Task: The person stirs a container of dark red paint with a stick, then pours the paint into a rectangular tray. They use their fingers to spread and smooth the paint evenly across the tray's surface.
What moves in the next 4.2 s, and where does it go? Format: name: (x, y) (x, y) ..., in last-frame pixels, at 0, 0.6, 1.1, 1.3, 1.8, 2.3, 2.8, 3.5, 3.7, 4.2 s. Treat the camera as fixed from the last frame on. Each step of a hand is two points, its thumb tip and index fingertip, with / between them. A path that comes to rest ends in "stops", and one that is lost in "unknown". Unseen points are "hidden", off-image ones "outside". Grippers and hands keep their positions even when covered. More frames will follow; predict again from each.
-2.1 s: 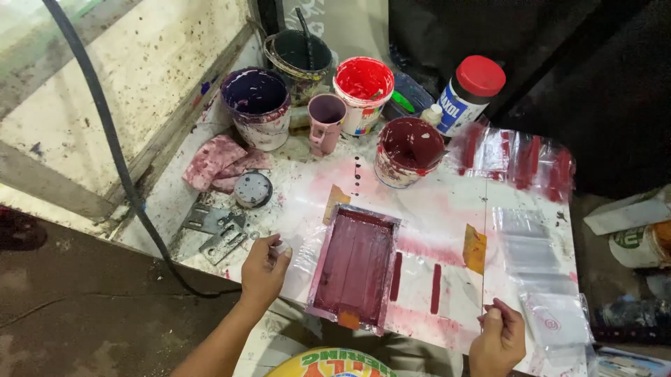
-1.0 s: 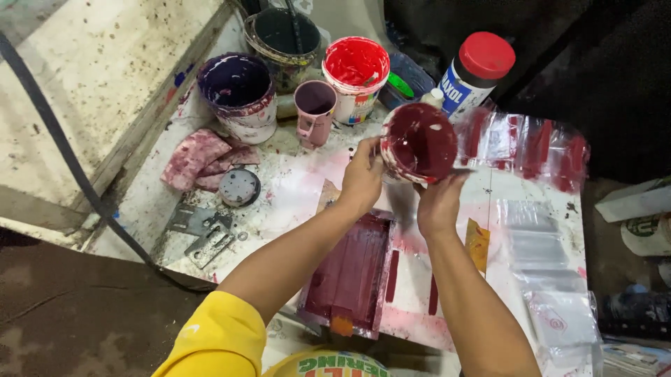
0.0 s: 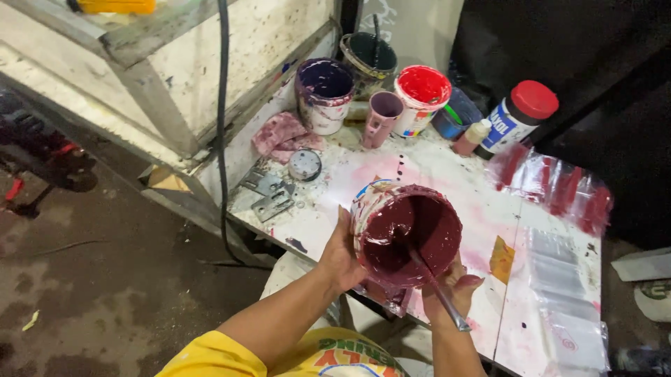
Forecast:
paint-stained white tub of dark red paint: (406, 234) (396, 237) (396, 244) (395, 243) (391, 245) stops
paint-coated stirring stick: (436, 287) (417, 287) (415, 300) (430, 283) (430, 277) (424, 282) (415, 303) (427, 279) (413, 299) (418, 280)
left hand: (339, 209)/(390, 209) (334, 213)/(377, 211) (341, 218)/(373, 217) stops
right hand: (480, 279)/(444, 234) (412, 323)/(425, 298) (412, 310)/(410, 298) (426, 304)/(425, 292) (429, 290)/(431, 277) (429, 297)/(427, 281) (415, 309)/(414, 297) (430, 300)/(428, 286) (410, 304)/(407, 295) (422, 294)/(417, 277)

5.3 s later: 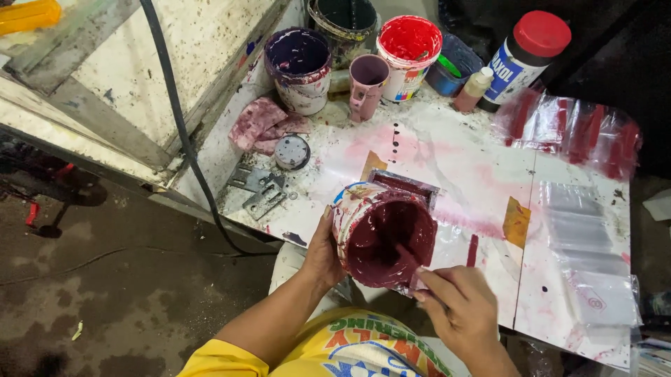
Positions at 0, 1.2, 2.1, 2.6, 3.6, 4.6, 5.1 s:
paint-coated stirring stick: (419, 272) (428, 279) (420, 290) (418, 288) (429, 276) (415, 281) (410, 269)
right hand: (417, 293)/(419, 274) (427, 294)/(432, 276) (423, 306)/(420, 285) (419, 298)/(418, 291) (429, 299)/(430, 282) (417, 305)/(414, 285) (405, 291)/(405, 268)

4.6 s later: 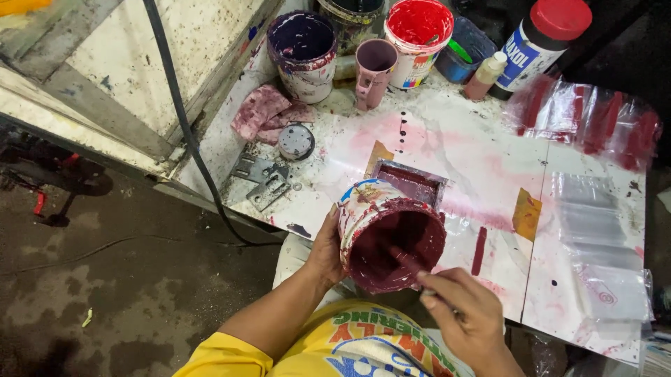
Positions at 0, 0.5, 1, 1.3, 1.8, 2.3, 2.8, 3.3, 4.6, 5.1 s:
paint-coated stirring stick: (421, 274) (417, 262) (411, 268) (418, 261) (438, 280) (421, 280) (448, 270) (465, 278) (469, 280) (437, 276)
right hand: (423, 299)/(421, 279) (411, 284)/(412, 262) (410, 290)/(406, 270) (414, 282)/(416, 260) (433, 288)/(437, 276) (432, 299)/(428, 280) (478, 286)/(471, 275) (505, 301)/(500, 285) (502, 300)/(496, 285) (447, 293)/(446, 274)

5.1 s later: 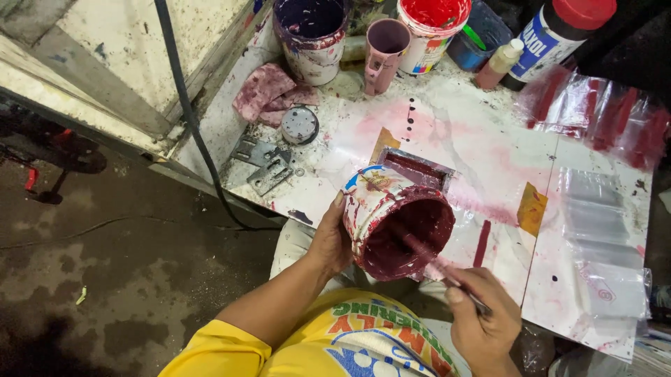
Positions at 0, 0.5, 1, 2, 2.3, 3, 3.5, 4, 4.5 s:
paint-stained white tub of dark red paint: (398, 222) (397, 223) (398, 222) (406, 237) (408, 235) stops
paint-coated stirring stick: (441, 269) (427, 279) (446, 272) (442, 293) (444, 290) (443, 282) (435, 287) (455, 277) (454, 275)
left hand: (343, 196)/(369, 191) (343, 196)/(368, 189) (344, 197)/(368, 188) (353, 210)/(380, 199) (355, 206)/(379, 200) (350, 201)/(378, 196) (350, 207)/(379, 199) (354, 205)/(382, 198) (355, 200)/(384, 196)
right hand: (451, 287)/(451, 268) (431, 289)/(427, 275) (441, 279)/(444, 266) (445, 302)/(441, 288) (447, 300)/(442, 287) (458, 297)/(451, 280) (445, 299)/(438, 284) (450, 289)/(450, 272) (461, 289)/(459, 274)

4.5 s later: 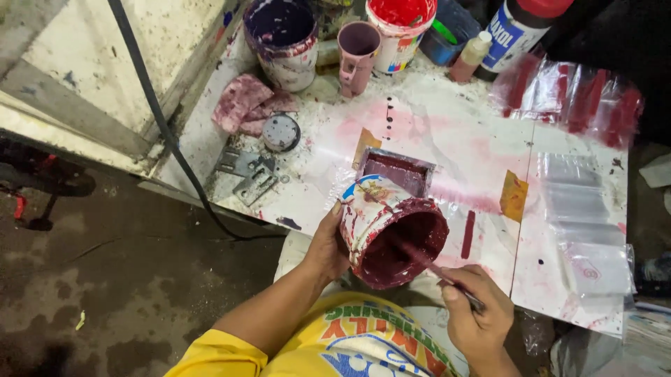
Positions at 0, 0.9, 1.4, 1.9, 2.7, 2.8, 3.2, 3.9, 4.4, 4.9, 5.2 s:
paint-stained white tub of dark red paint: (393, 231) (394, 220) stops
paint-coated stirring stick: (439, 272) (441, 257) (429, 264) (438, 269) (436, 256) (432, 260) (427, 262) (439, 253) (430, 261) stops
left hand: (340, 206)/(369, 199) (342, 195)/(368, 190) stops
right hand: (447, 285)/(444, 271) (449, 268)/(444, 254) (436, 272)/(431, 259) (451, 293)/(446, 279) (439, 274)/(443, 258) (429, 270)/(431, 258) (432, 274)/(429, 261) (440, 264)/(443, 251) (442, 275)/(437, 261) (436, 272)/(431, 262) (435, 275)/(432, 263)

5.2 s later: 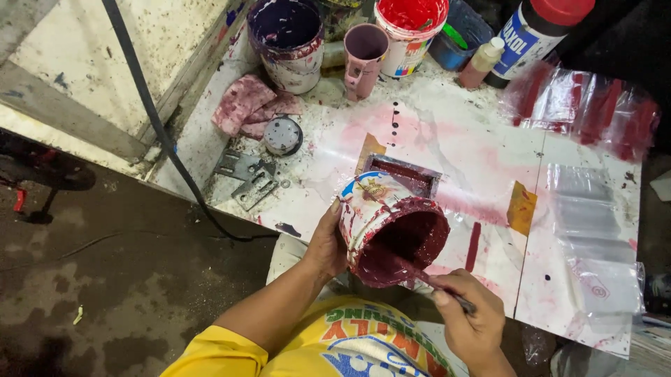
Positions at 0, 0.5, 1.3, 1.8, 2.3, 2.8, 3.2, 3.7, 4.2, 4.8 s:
paint-stained white tub of dark red paint: (394, 228) (394, 232) (394, 230) (392, 232) (392, 234) (391, 234) (390, 232) (371, 219) (362, 212) (352, 205)
paint-coated stirring stick: (429, 280) (449, 271) (440, 276) (437, 274) (418, 266) (419, 288) (433, 283) (411, 280) (420, 247) (435, 234)
left hand: (339, 205)/(368, 198) (340, 207)/(371, 201) (341, 207)/(369, 198) (335, 205)/(366, 200) (337, 207)/(361, 199) (336, 205)/(362, 200) (335, 202)/(366, 199) (319, 195)/(347, 188) (309, 190)/(334, 179) (299, 189)/(321, 177)
right hand: (438, 292)/(434, 279) (446, 285)/(451, 270) (435, 288)/(436, 275) (438, 300)/(444, 282) (416, 289)/(421, 271) (418, 297)/(415, 285) (431, 299)/(436, 286) (425, 310)/(425, 294) (462, 270)/(456, 261) (484, 252)/(476, 249)

